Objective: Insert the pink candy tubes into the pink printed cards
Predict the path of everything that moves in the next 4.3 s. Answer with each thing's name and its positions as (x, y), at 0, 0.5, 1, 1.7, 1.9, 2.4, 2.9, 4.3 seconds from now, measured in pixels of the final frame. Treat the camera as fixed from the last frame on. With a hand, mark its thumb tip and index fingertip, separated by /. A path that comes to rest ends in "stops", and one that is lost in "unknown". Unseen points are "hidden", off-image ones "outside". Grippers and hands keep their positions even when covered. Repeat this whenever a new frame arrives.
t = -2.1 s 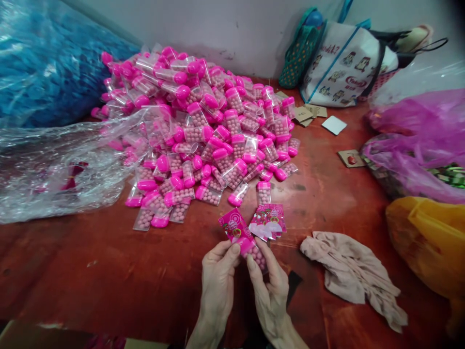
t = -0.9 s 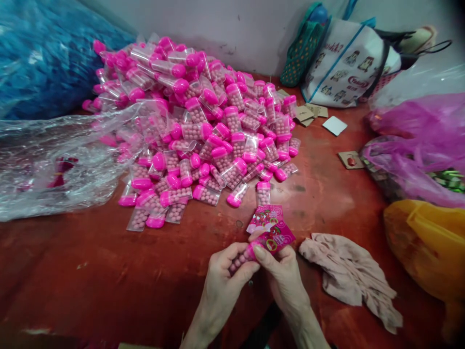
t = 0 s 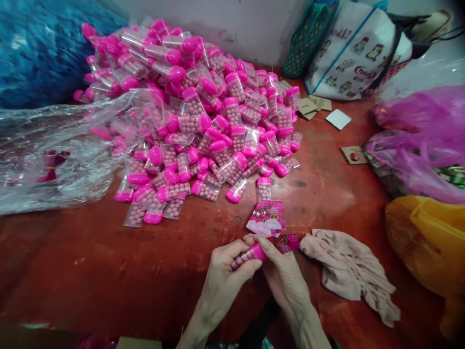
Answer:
clear candy tube with pink cap: (248, 256) (252, 254) (249, 250) (249, 253) (248, 254) (233, 236) (239, 248) (241, 244)
pink printed card sleeve: (283, 244) (289, 242) (279, 234) (280, 232) (272, 230) (247, 213) (242, 215) (226, 218)
left hand: (258, 261)/(259, 260) (264, 261)/(264, 257) (261, 255)/(263, 241) (259, 256)/(254, 244) (258, 257)/(250, 232) (237, 232)/(234, 226) (225, 224)/(242, 223) (241, 231)/(251, 223)
right hand: (260, 240)/(257, 237) (268, 239)/(256, 238) (260, 236)/(252, 222) (260, 241)/(257, 235) (249, 245)/(247, 245) (234, 256)/(237, 236) (240, 252)/(234, 255) (243, 255)/(231, 254)

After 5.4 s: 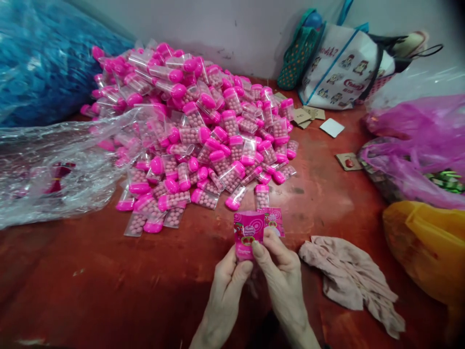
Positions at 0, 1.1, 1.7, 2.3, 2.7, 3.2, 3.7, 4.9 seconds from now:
clear candy tube with pink cap: (246, 258) (241, 250) (241, 250) (246, 261) (247, 274) (242, 268) (242, 281) (231, 284)
pink printed card sleeve: (248, 230) (246, 221) (252, 225) (263, 245) (246, 255) (231, 243) (227, 252) (218, 264)
left hand: (250, 259)/(257, 247) (243, 246)/(246, 246) (243, 245)/(244, 248) (245, 254)/(244, 243) (257, 273)/(257, 262) (242, 260)/(248, 255) (235, 267)/(251, 259) (234, 276)/(248, 265)
right hand: (253, 246)/(245, 248) (257, 243)/(251, 239) (248, 249)/(243, 243) (239, 253)/(237, 263) (233, 283)/(230, 278) (242, 285)/(235, 271) (247, 298)/(239, 278) (241, 297)/(236, 275)

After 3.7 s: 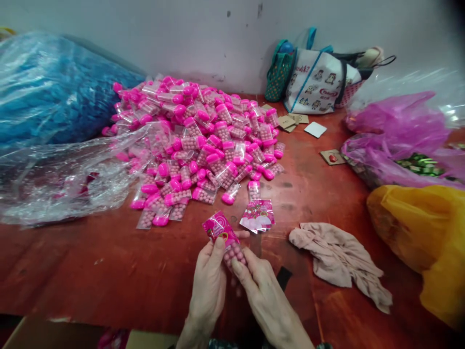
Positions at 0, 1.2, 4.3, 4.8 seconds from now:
clear candy tube with pink cap: (232, 253) (224, 259) hidden hidden
pink printed card sleeve: (219, 231) (213, 244) hidden hidden
left hand: (224, 238)/(239, 235) (226, 250)/(238, 242) unknown
right hand: (236, 267)/(231, 256) (232, 267)/(230, 256) (321, 247)/(316, 243) (323, 227)/(313, 231)

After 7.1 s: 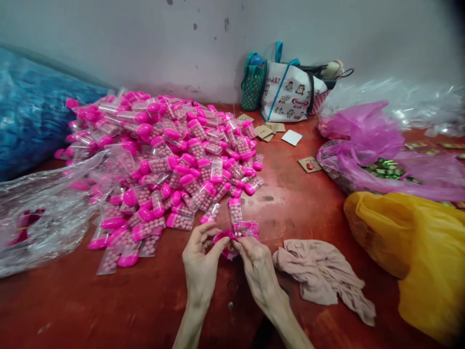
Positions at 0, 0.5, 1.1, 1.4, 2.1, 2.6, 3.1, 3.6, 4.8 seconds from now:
clear candy tube with pink cap: (235, 210) (235, 210) (235, 210) (235, 210) (238, 206) (234, 236) (237, 235) (238, 243) (224, 243)
pink printed card sleeve: (225, 238) (226, 242) (230, 249) (225, 243) (200, 227) (203, 227) (212, 231) (215, 238) (205, 221)
left hand: (227, 238)/(217, 226) (226, 248)/(224, 248) (219, 240)/(221, 253) (223, 242)/(223, 245) (189, 223)/(189, 221) (196, 225)/(194, 224) (205, 226)/(208, 214) (207, 228)/(211, 214) (209, 228)/(219, 226)
right hand: (237, 242)/(232, 255) (242, 255)/(234, 247) (230, 252)/(234, 248) (235, 244)/(232, 257) (234, 209)/(238, 204) (228, 242)/(231, 233) (231, 241)/(232, 229) (237, 251)/(232, 230) (222, 252)/(221, 239)

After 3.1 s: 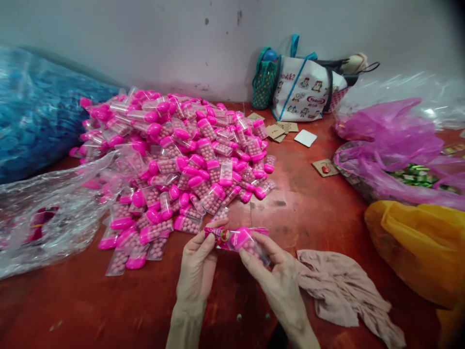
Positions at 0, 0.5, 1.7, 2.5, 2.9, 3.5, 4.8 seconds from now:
clear candy tube with pink cap: (249, 245) (251, 255) (235, 252) (237, 250) (238, 251) (237, 252) (235, 248)
pink printed card sleeve: (222, 238) (225, 245) (214, 226) (213, 228) (219, 231) (223, 229) (225, 221)
left hand: (215, 233)/(219, 220) (217, 235)/(221, 220) (220, 235)/(230, 234) (224, 235)/(235, 233) (234, 243)/(243, 242) (238, 243)/(248, 243) (231, 243)/(242, 238)
right hand: (243, 251)/(243, 238) (250, 264)/(244, 239) (233, 262)/(232, 247) (233, 256)/(228, 249) (234, 260)/(228, 253) (233, 261)/(229, 258) (232, 260)/(230, 256)

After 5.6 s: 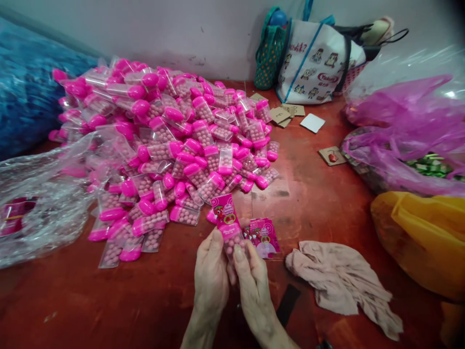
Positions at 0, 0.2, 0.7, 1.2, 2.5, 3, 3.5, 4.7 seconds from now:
clear candy tube with pink cap: (233, 239) (240, 239) (234, 243) (235, 238) (246, 245) (182, 297) hidden hidden
pink printed card sleeve: (225, 212) (230, 213) (227, 218) (227, 217) (242, 225) (171, 274) hidden hidden
pink printed card sleeve: (264, 235) (264, 235) (264, 235) (264, 235) (264, 235) (264, 235) (264, 235) (276, 237)
left hand: (223, 230)/(235, 241) (232, 235)/(243, 235) (238, 233)/(246, 230) (231, 232)/(240, 230) (243, 240)/(253, 240) (183, 293)/(196, 291) (141, 314)/(156, 298) (258, 246)/(258, 231)
right hand: (238, 249)/(231, 257) (242, 248)/(235, 248) (235, 251)/(227, 252) (240, 248)/(232, 249) (240, 249)/(240, 271) (224, 305)/(224, 298) (324, 275)/(317, 269) (293, 242)/(284, 247)

